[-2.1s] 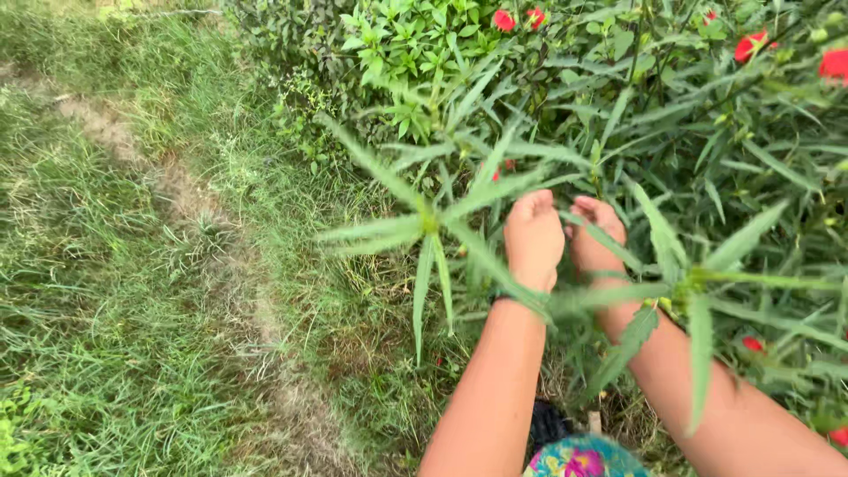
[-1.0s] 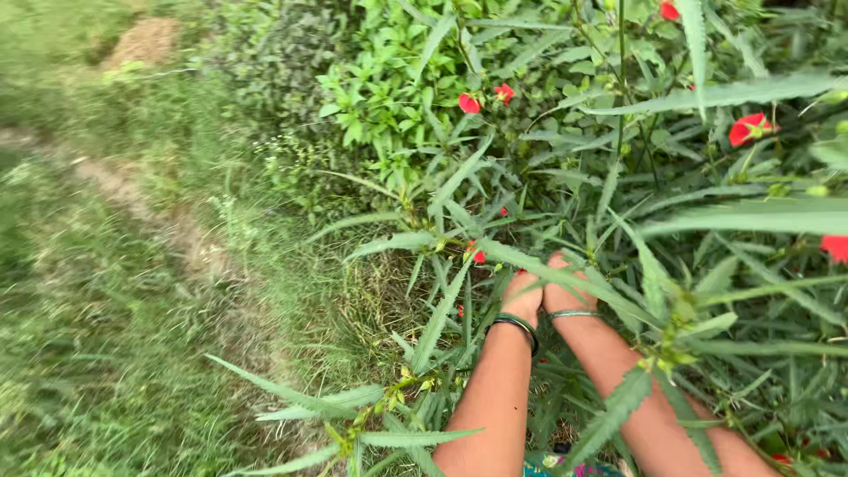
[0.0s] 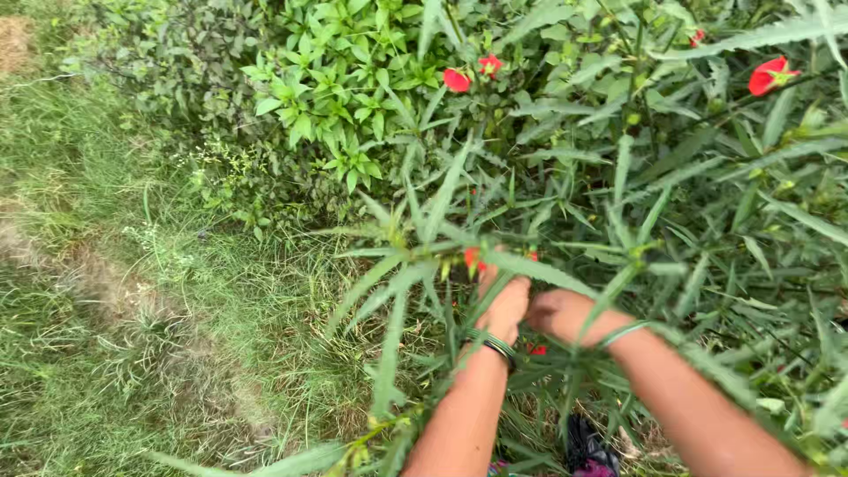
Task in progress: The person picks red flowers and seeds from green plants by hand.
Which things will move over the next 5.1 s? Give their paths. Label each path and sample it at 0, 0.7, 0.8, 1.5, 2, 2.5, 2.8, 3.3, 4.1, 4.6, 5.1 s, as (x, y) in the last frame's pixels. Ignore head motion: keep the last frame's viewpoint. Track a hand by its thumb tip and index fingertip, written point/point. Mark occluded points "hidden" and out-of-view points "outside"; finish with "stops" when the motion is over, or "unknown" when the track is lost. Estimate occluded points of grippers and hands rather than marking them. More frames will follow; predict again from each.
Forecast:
tall plant stalk with red flowers: (480, 106) (480, 106) (480, 106) (480, 106) (523, 148) (672, 196) hidden hidden hidden hidden hidden
flowering stalk with red bloom and seed pods: (636, 66) (636, 66) (636, 66) (636, 66) (636, 66) (636, 66) (636, 66) (636, 66) (636, 66) outside outside
leafy stalk with small red flowers: (470, 252) (489, 224) (448, 227) (484, 271) hidden hidden hidden hidden hidden hidden hidden
left hand: (521, 278)/(511, 254) (405, 220)/(406, 211) (385, 234)/(389, 209) (411, 170)/(412, 173) (529, 149)/(536, 144) (623, 188)/(630, 182) (567, 162)/(570, 166) (575, 134)/(597, 124) (570, 83)/(571, 87) stops
right hand: (540, 326)/(532, 319) (487, 259)/(482, 251) (478, 265)/(480, 255) (522, 215)/(533, 191) (515, 223)/(518, 212) (538, 178)/(550, 169) (646, 197)/(669, 192) (553, 163)/(572, 162) (585, 119)/(582, 126) (588, 151)/(586, 136) (591, 99)/(596, 100)

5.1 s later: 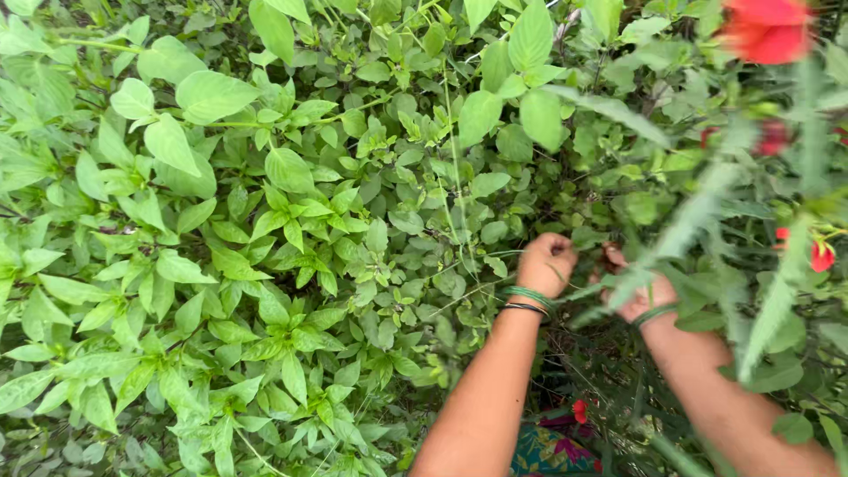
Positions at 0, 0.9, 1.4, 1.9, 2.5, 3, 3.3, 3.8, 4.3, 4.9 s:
flowering stalk with red bloom and seed pods: (742, 146) (762, 192) (705, 234) (673, 220) (648, 162) (649, 146) (626, 142) (632, 118) (651, 128) (623, 147)
left hand: (575, 251)/(571, 245) (613, 263)/(614, 266) (616, 272)/(606, 275) (607, 266)/(606, 275) (622, 260)/(626, 253) (636, 281)/(638, 291) (576, 270)/(584, 255) (667, 185)/(646, 182) (684, 206)/(662, 179) (647, 200)/(648, 204)
right hand: (612, 252)/(614, 245) (648, 276)/(623, 276) (675, 273)/(643, 268) (672, 277)/(636, 270) (666, 277)/(622, 263) (641, 270)/(628, 277) (659, 272)/(655, 272) (651, 203)/(655, 184) (660, 213)/(658, 211) (674, 216)/(671, 221)

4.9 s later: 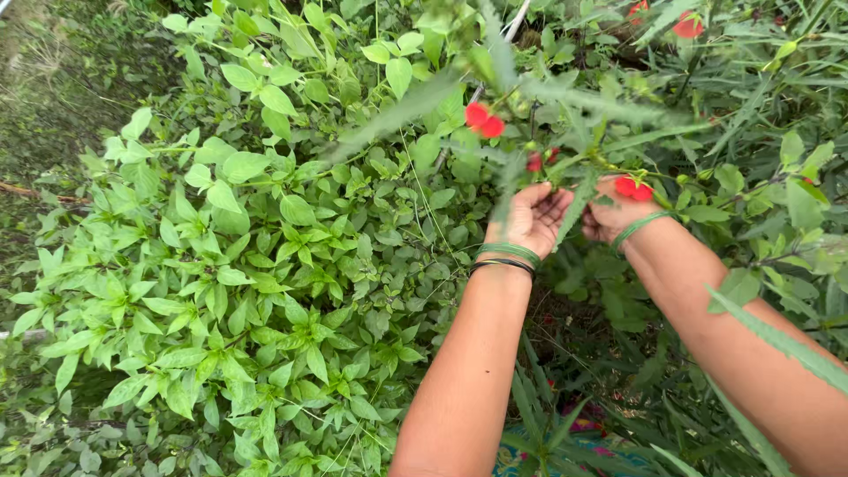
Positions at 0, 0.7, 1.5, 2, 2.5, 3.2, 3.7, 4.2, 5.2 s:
flowering stalk with red bloom and seed pods: (537, 152) (543, 149) (534, 165) (534, 134) (554, 134) (581, 138) (553, 123) (545, 132) (520, 104)
small wilted red flower: (535, 162) (535, 162) (535, 162) (539, 152) (547, 155) (570, 159) (589, 170) (611, 197) (711, 117)
left hand: (546, 183)/(548, 186) (549, 195)/(550, 197) (556, 220)/(555, 197) (559, 171)/(550, 166) (568, 162)/(564, 153) (598, 165)/(593, 171) (570, 150)/(562, 146) (561, 169)/(557, 159) (663, 201)/(646, 204)
right hand: (577, 192)/(575, 196) (583, 185)/(574, 197) (578, 187)/(574, 190) (564, 148)/(552, 146) (575, 154)/(577, 155) (600, 158)/(601, 172) (591, 186)/(592, 186) (611, 221)/(603, 212) (688, 137)/(681, 132)

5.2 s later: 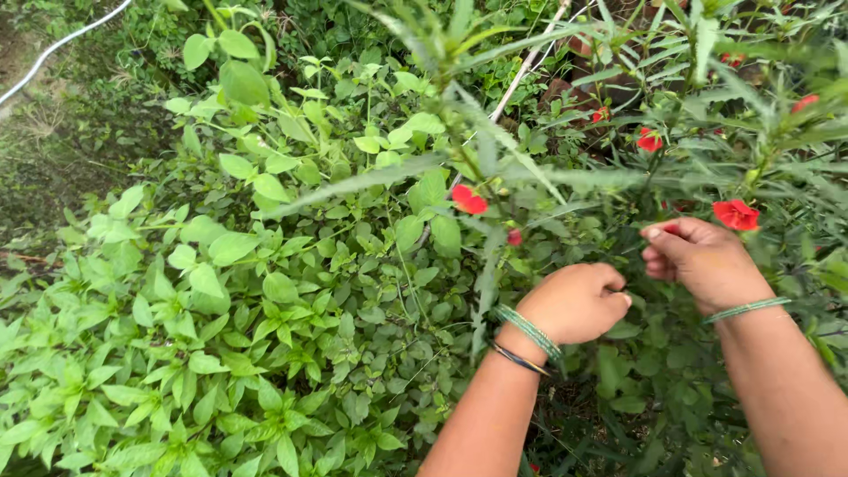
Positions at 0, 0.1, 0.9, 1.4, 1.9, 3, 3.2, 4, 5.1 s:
flowering stalk with red bloom and seed pods: (504, 212) (504, 212) (501, 238) (509, 224) (489, 248) (494, 237) stops
small wilted red flower: (669, 229) (662, 220) (537, 233) (544, 242) hidden hidden hidden outside hidden
left hand: (633, 304)/(618, 302) (626, 310)/(605, 314) (511, 245)/(515, 233) (515, 239)/(518, 231) (548, 289)/(548, 298) outside outside outside outside
right hand: (651, 235)/(644, 230) (654, 231)/(644, 227) (523, 243)/(526, 250) (544, 255)/(535, 257) (586, 342)/(562, 305) outside outside (836, 325)/(810, 268) outside

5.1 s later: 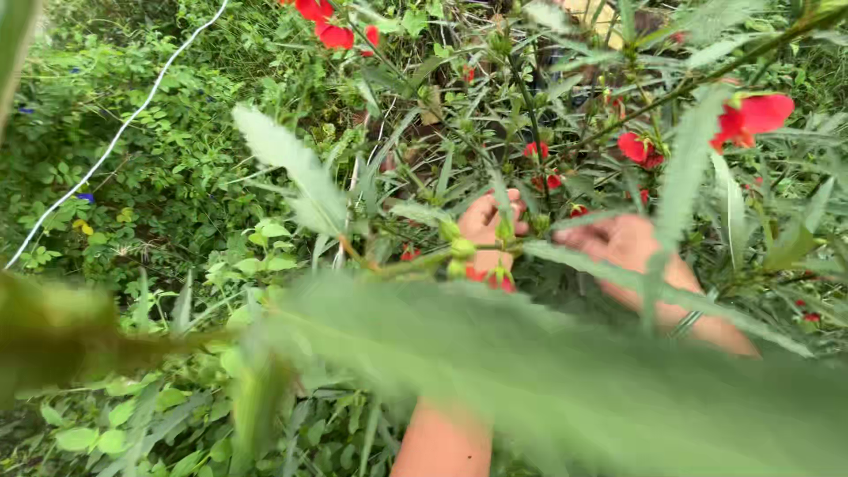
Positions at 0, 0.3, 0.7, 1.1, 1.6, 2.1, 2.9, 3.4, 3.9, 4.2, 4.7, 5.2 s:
small wilted red flower: hidden hidden hidden (685, 169) hidden hidden (715, 181) (733, 174) (644, 288) (508, 467) outside hidden
left hand: (512, 213)/(515, 202) (635, 325)/(650, 321) (637, 154)/(625, 111) (681, 146)/(667, 125) (675, 132)/(694, 106) (656, 174)/(656, 182) (669, 218)/(675, 210) (675, 185)/(675, 171) (629, 293)/(582, 248) (443, 392)/(452, 370) outside outside
right hand: (573, 246)/(575, 221) (626, 208)/(628, 215) (656, 177)/(664, 155) (676, 172)/(659, 142) (674, 192)/(673, 178) (697, 186)/(681, 184) (711, 200)/(696, 178) (700, 194)/(716, 173) (645, 303)/(635, 300) (539, 458)/(495, 451) outside (456, 427)/(448, 406)

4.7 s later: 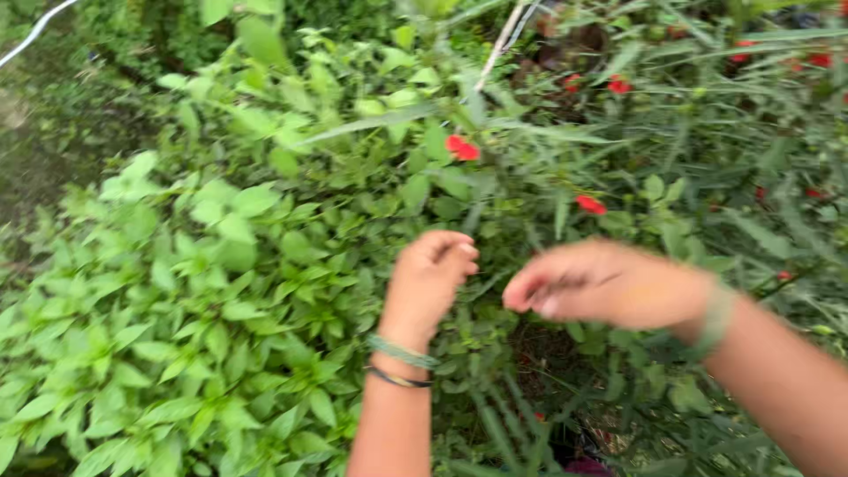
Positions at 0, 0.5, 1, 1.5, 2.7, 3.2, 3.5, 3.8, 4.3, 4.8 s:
flowering stalk with red bloom and seed pods: (497, 179) (497, 179) (487, 150) (475, 200) hidden hidden hidden hidden hidden hidden
small wilted red flower: (527, 299) hidden hidden hidden hidden (644, 233) (639, 240) (610, 243) hidden hidden
left hand: (469, 247)/(472, 240) (530, 309)/(534, 297) (531, 218)/(515, 202) (547, 159)/(535, 147) (546, 302)/(538, 308) (533, 294)/(523, 292) (530, 279)/(520, 276) (511, 252)/(501, 248) (520, 271)/(509, 264) (521, 286)/(510, 274)
right hand: (557, 313)/(523, 299) (576, 270)/(565, 254) (631, 215)/(648, 179) (719, 157)/(759, 138) (592, 255)/(589, 231) (631, 256)/(631, 229) (632, 267)/(633, 236) (606, 270)/(606, 233) (522, 282)/(521, 268) (571, 276)/(573, 251)

